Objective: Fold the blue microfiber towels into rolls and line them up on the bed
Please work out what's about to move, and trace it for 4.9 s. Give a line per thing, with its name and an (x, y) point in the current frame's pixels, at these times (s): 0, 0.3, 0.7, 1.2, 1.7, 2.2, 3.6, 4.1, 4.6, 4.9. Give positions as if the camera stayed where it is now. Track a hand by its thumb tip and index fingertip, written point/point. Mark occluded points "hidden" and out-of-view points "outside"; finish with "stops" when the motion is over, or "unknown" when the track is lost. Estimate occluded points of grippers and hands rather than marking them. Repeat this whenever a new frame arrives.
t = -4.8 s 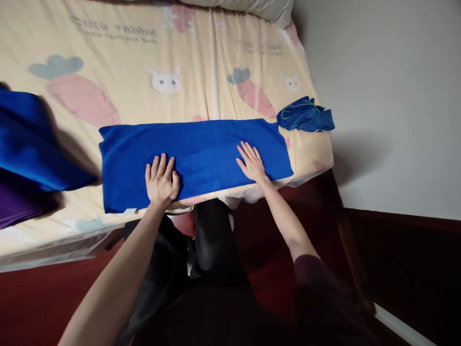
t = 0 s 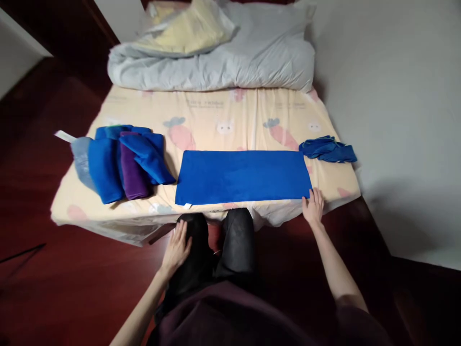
blue microfiber towel: (243, 176) (243, 176) (243, 176) (243, 176) (242, 178) (244, 180) (269, 129) (154, 207) (135, 226) (182, 180)
left hand: (191, 237)/(188, 222) (195, 254)/(197, 241) (196, 256)/(200, 243) (229, 208)/(232, 203) (250, 161)/(252, 155) (249, 150)/(251, 151) outside unknown
right hand: (303, 197)/(308, 190) (256, 214)/(255, 212) (247, 201)/(248, 202) (250, 200)/(250, 201) (250, 202)/(247, 200) (250, 199)/(247, 198) (395, 129)/(368, 130) (372, 137)/(350, 124) (302, 188)/(305, 161) (260, 128)/(270, 126)

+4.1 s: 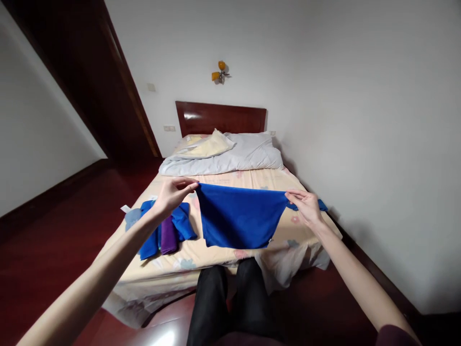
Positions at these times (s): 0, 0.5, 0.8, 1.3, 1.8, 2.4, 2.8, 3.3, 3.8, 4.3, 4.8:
blue microfiber towel: (239, 216) (232, 224) (230, 219) (223, 193) (225, 226) (225, 228) (226, 235) (226, 237) stops
left hand: (202, 184)/(199, 185) (190, 202)/(190, 202) (199, 193)/(194, 194) (196, 195)/(194, 196) (204, 247)/(201, 249) (204, 251)/(200, 254) (205, 256)/(201, 260) (207, 223)/(205, 222) (208, 213)/(210, 213) (209, 211)/(210, 211) (207, 211)/(206, 211)
right hand: (285, 194)/(285, 191) (276, 206)/(278, 202) (261, 194)/(264, 193) (252, 194)/(254, 194) (246, 239)/(250, 241) (246, 244)/(253, 246) unknown

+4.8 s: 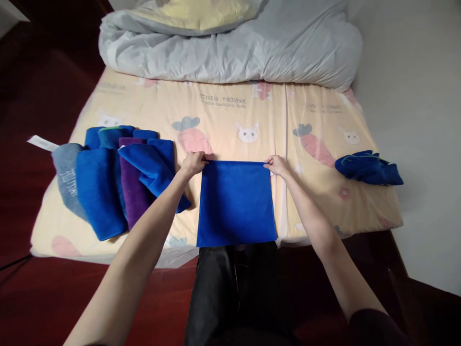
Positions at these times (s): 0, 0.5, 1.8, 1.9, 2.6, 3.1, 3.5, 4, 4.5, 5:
blue microfiber towel: (236, 202) (236, 198) (236, 198) (236, 198) (236, 198) (236, 196) (236, 192) (235, 197) stops
left hand: (206, 161)/(205, 160) (220, 169)/(212, 156) (223, 177)/(217, 163) (221, 167)/(213, 155) (206, 250)/(211, 231) (207, 240)/(210, 234) (201, 231)/(205, 228) (200, 231)/(196, 237) (200, 231)/(198, 230) (200, 233)/(196, 225)
right hand: (264, 166)/(264, 163) (255, 168)/(260, 157) (248, 179)/(252, 165) (253, 170)/(258, 157) (268, 245)/(264, 229) (273, 236)/(262, 231) (272, 227)/(267, 223) (271, 225)/(274, 228) (270, 224)/(272, 224) (271, 224)/(273, 217)

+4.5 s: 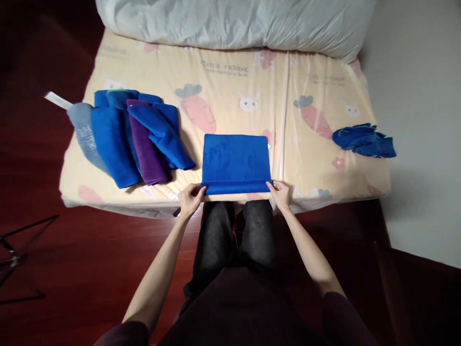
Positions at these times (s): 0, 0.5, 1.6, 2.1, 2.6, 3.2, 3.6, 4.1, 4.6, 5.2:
left hand: (205, 187)/(202, 187) (205, 187)/(201, 182) (204, 185)/(208, 181) (203, 182)/(202, 184) (201, 182)/(200, 184) (200, 183)/(196, 182) (202, 182)/(196, 179) (206, 184)/(207, 178) (204, 184)/(207, 180) (202, 182)/(202, 179)
right hand: (267, 183)/(269, 185) (268, 183)/(270, 180) (270, 185)/(263, 180) (268, 181)/(272, 187) (269, 180)/(275, 188) (268, 180)/(270, 186) (269, 179)/(270, 178) (266, 183)/(262, 178) (269, 185)/(263, 178) (268, 182)/(266, 181)

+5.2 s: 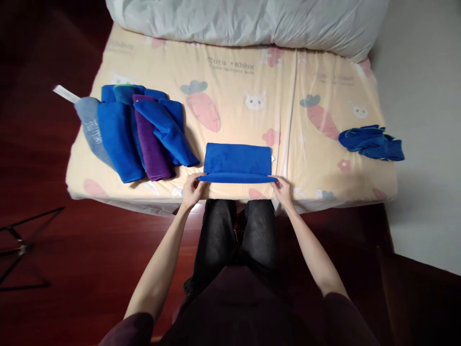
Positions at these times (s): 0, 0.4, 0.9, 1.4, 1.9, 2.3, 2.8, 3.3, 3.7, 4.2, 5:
blue microfiber towel: (238, 164) (238, 171) (237, 174) (237, 174) (237, 174) (237, 173) (237, 172) (236, 178) stops
left hand: (205, 179)/(206, 177) (202, 177)/(203, 179) (204, 177)/(203, 181) (204, 178)/(201, 173) (206, 180)/(209, 179) (212, 186)/(209, 177) (207, 181)/(206, 176) (202, 178)/(202, 177) (203, 178)/(199, 173) (203, 177)/(196, 174) (223, 177)/(222, 182)
right hand: (272, 181)/(270, 181) (270, 180)/(275, 187) (270, 180)/(272, 186) (268, 181)/(272, 182) (269, 183)/(264, 180) (266, 186)/(264, 176) (270, 183)/(266, 178) (269, 180)/(274, 185) (268, 181)/(271, 178) (267, 180)/(268, 173) (246, 181)/(243, 171)

